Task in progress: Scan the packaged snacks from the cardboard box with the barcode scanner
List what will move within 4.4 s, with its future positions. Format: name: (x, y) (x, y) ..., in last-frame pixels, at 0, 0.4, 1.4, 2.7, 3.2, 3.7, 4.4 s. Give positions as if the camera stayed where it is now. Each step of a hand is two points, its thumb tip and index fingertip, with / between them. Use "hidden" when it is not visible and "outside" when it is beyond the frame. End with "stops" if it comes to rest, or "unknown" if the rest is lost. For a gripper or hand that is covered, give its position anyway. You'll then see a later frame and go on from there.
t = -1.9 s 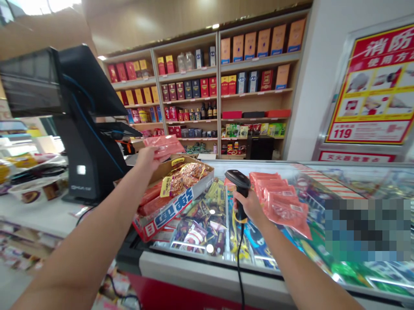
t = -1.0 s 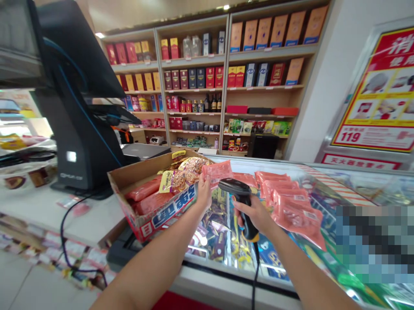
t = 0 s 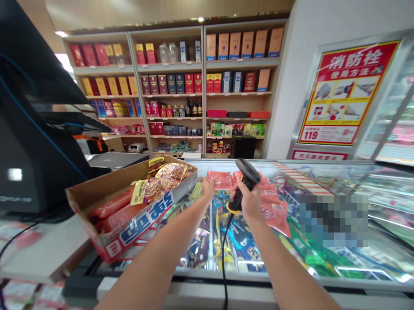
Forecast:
black barcode scanner: (244, 182) (237, 184) (223, 195) (218, 207) (218, 206) (218, 206) (246, 189)
pink snack packet: (221, 181) (221, 181) (211, 187) (211, 187) (211, 187) (211, 187) hidden
pink snack packet: (113, 205) (113, 205) (115, 185) (200, 192) (199, 185) (199, 185) (225, 184)
left hand: (214, 179)/(213, 179) (213, 177)/(207, 176) (124, 187)/(110, 180) (200, 207)/(197, 181) (197, 198)/(196, 176) (198, 196)/(196, 176) (224, 194)/(226, 178)
right hand: (237, 180)/(239, 189) (229, 184)/(231, 193) (214, 195)/(219, 202) (210, 210)/(216, 214) (209, 210)/(216, 214) (209, 211)/(217, 217) (236, 188)/(242, 193)

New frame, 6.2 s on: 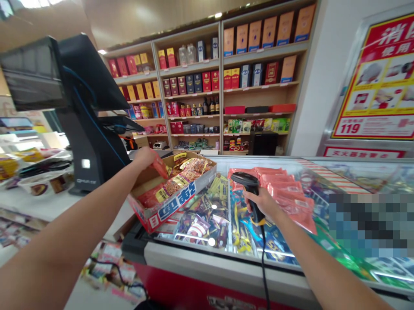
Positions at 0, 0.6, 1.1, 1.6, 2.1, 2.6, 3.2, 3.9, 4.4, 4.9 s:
black barcode scanner: (250, 191) (255, 188) (245, 196) (245, 198) (246, 197) (265, 182) (269, 180) (264, 182) (262, 184) (261, 184)
pink snack packet: (160, 167) (221, 170) (222, 174) (222, 174) (222, 175) (234, 184) (247, 186) (242, 193) stops
pink snack packet: hidden (150, 198) (150, 198) (150, 198) (150, 198) (150, 198) (150, 198) (148, 197) (157, 176) (167, 152)
left hand: (159, 149)/(158, 151) (205, 173)/(206, 175) (210, 179)/(211, 180) (210, 179)/(211, 180) (210, 179)/(212, 180) (219, 183)/(219, 185) (231, 183)/(230, 181) (156, 173)/(151, 177) unknown
right hand: (241, 191)/(245, 196) (246, 190)/(249, 199) (238, 197)/(241, 200) (237, 199)/(243, 205) (237, 199)/(243, 206) (260, 180)/(259, 186) (264, 178)/(264, 184) (259, 181)/(259, 187) (256, 182)/(256, 187) (254, 182)/(254, 190)

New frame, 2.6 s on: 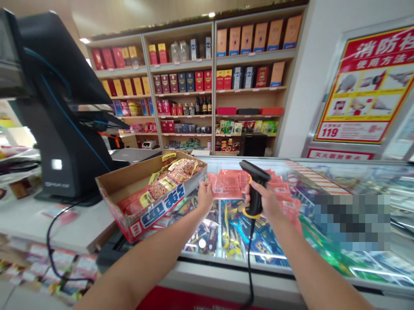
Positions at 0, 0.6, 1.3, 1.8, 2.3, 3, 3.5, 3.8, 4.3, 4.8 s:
black barcode scanner: (256, 184) (259, 182) (254, 185) (253, 186) (251, 186) (247, 189) (241, 193) (242, 194) (247, 192) (289, 206)
pink snack packet: (224, 186) (237, 188) (231, 197) (231, 197) (231, 197) (231, 197) (231, 197) (231, 197) (231, 197) hidden
pink snack packet: (133, 204) (133, 204) (131, 202) (142, 178) (153, 153) (207, 179) (208, 178) (208, 178) (212, 182) (237, 202)
left hand: (209, 185)/(210, 187) (222, 185)/(220, 183) (141, 175)/(136, 179) unknown
right hand: (250, 182)/(250, 189) (254, 180)/(254, 186) (249, 184)/(249, 189) (246, 184)/(247, 190) (244, 185)/(244, 193) (241, 187)/(241, 196) (233, 195)/(237, 203) (233, 195)/(237, 204) (239, 191)/(242, 197) (279, 202)/(281, 206)

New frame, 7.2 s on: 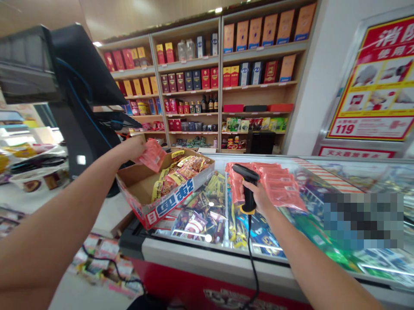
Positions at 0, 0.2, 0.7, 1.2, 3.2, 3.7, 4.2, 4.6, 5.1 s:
black barcode scanner: (248, 183) (249, 184) (242, 190) (241, 190) (255, 182) (247, 184) (251, 186) stops
pink snack packet: (151, 154) (188, 159) (216, 178) (216, 177) hidden hidden hidden hidden hidden
pink snack packet: hidden hidden hidden hidden hidden (168, 181) (166, 178) (164, 175) (205, 162)
left hand: (148, 147)/(146, 148) (177, 151)/(177, 153) (207, 172)/(207, 174) (206, 172)/(207, 174) (167, 178)/(162, 179) (175, 176)/(171, 177) unknown
right hand: (241, 182)/(243, 186) (243, 183)/(244, 187) (237, 198)/(241, 197) (236, 199)/(242, 200) (246, 183)/(248, 187) (240, 184)/(240, 184) (244, 186)/(242, 185) stops

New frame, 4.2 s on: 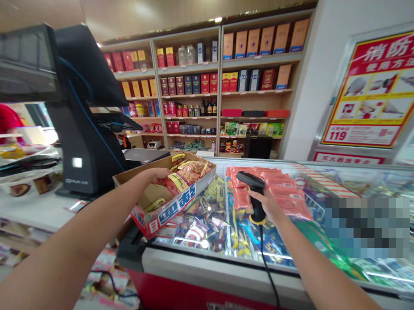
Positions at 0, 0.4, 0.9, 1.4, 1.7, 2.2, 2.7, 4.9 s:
black barcode scanner: (255, 191) (254, 192) (255, 191) (249, 196) (248, 197) (255, 194) (307, 191) (260, 192)
pink snack packet: (166, 182) (165, 179) (211, 167) (222, 182) (223, 181) (225, 182) (284, 181) (286, 181)
right hand: (248, 191)/(245, 190) (247, 192)/(245, 191) (249, 192)/(245, 189) (243, 205)/(248, 206) (243, 206)/(249, 209) (247, 198)/(251, 202) (295, 186)/(294, 190) (253, 191)/(251, 191)

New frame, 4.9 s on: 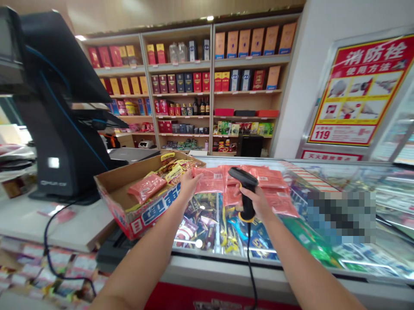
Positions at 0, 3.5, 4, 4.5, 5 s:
black barcode scanner: (246, 189) (241, 193) (239, 195) stops
pink snack packet: (147, 187) hidden (207, 173) stops
right hand: (240, 189)/(238, 188) (236, 194)/(234, 194) (231, 198)/(233, 200) (229, 200)/(233, 206) (231, 196)/(234, 202)

